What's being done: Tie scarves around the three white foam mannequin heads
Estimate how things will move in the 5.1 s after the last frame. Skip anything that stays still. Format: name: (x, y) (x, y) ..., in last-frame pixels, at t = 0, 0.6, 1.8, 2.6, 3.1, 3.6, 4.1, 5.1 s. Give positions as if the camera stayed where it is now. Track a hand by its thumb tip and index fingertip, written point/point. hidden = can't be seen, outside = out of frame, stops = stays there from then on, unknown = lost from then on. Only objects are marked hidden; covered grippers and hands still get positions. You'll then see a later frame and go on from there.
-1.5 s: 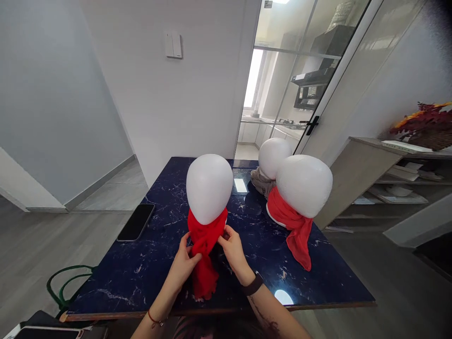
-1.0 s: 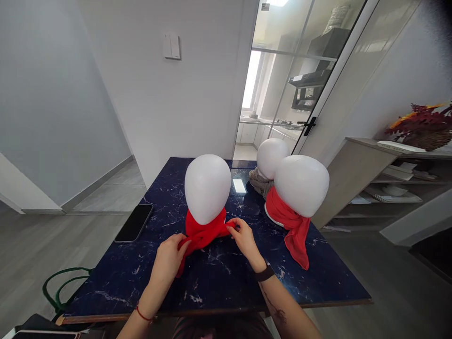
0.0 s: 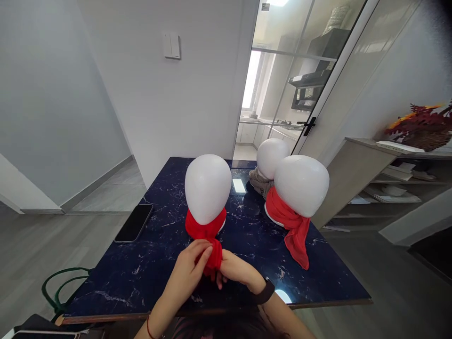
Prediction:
left hand: (209, 248)/(213, 246) (195, 252)/(198, 242) (201, 244)/(202, 243) (192, 246)/(198, 250) (198, 236)/(201, 241) (198, 229)/(195, 228) (203, 234)/(200, 232) (201, 238)/(196, 231)
right hand: (210, 261)/(207, 271) (204, 254)/(210, 246) (203, 246)/(204, 244) (208, 227)/(209, 228) (210, 230)/(212, 228) (218, 226)/(219, 232) (210, 231)/(211, 234) (221, 234)/(223, 225)

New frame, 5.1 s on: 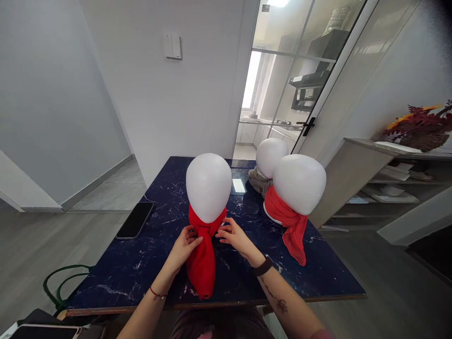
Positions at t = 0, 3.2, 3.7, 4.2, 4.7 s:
white foam mannequin head: (208, 187) (363, 236) (362, 240) stops
bright red scarf: (204, 245) (330, 282) (334, 285) stops
left hand: (201, 235)/(196, 228) (321, 286)/(300, 242) (228, 267)/(226, 254) (207, 262)/(206, 251) (203, 270)/(209, 258)

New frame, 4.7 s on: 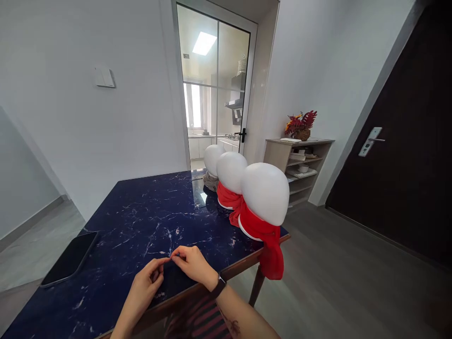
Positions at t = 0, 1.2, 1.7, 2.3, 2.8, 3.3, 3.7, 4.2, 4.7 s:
left hand: (163, 273)/(170, 261) (169, 267)/(171, 262) (168, 266)/(171, 262) (170, 269)/(174, 268) (169, 269)/(174, 270) (168, 271)/(172, 273) (162, 267)/(164, 272) (163, 267)/(164, 270) (163, 264)/(163, 264)
right hand: (174, 258)/(170, 259) (175, 260)/(170, 261) (172, 265)/(167, 266) (171, 272)/(168, 272) (169, 271)/(168, 271) (170, 271)/(166, 272) (169, 273)/(160, 267) (169, 274)/(161, 266) (169, 269)/(164, 267)

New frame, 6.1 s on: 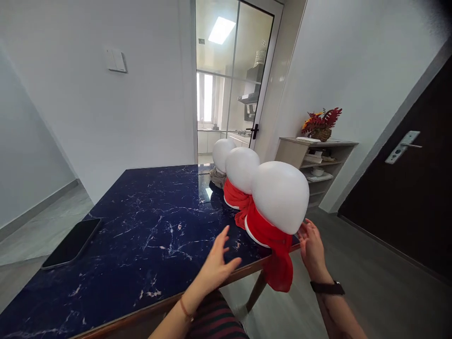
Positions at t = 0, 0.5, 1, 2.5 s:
white foam mannequin head: (280, 198) (281, 200) (273, 195) (170, 174)
bright red scarf: (275, 242) (273, 244) (246, 250) (174, 222)
left hand: (238, 257)/(229, 226) (274, 270)/(261, 225) (234, 259)/(234, 220) (163, 212)/(163, 213)

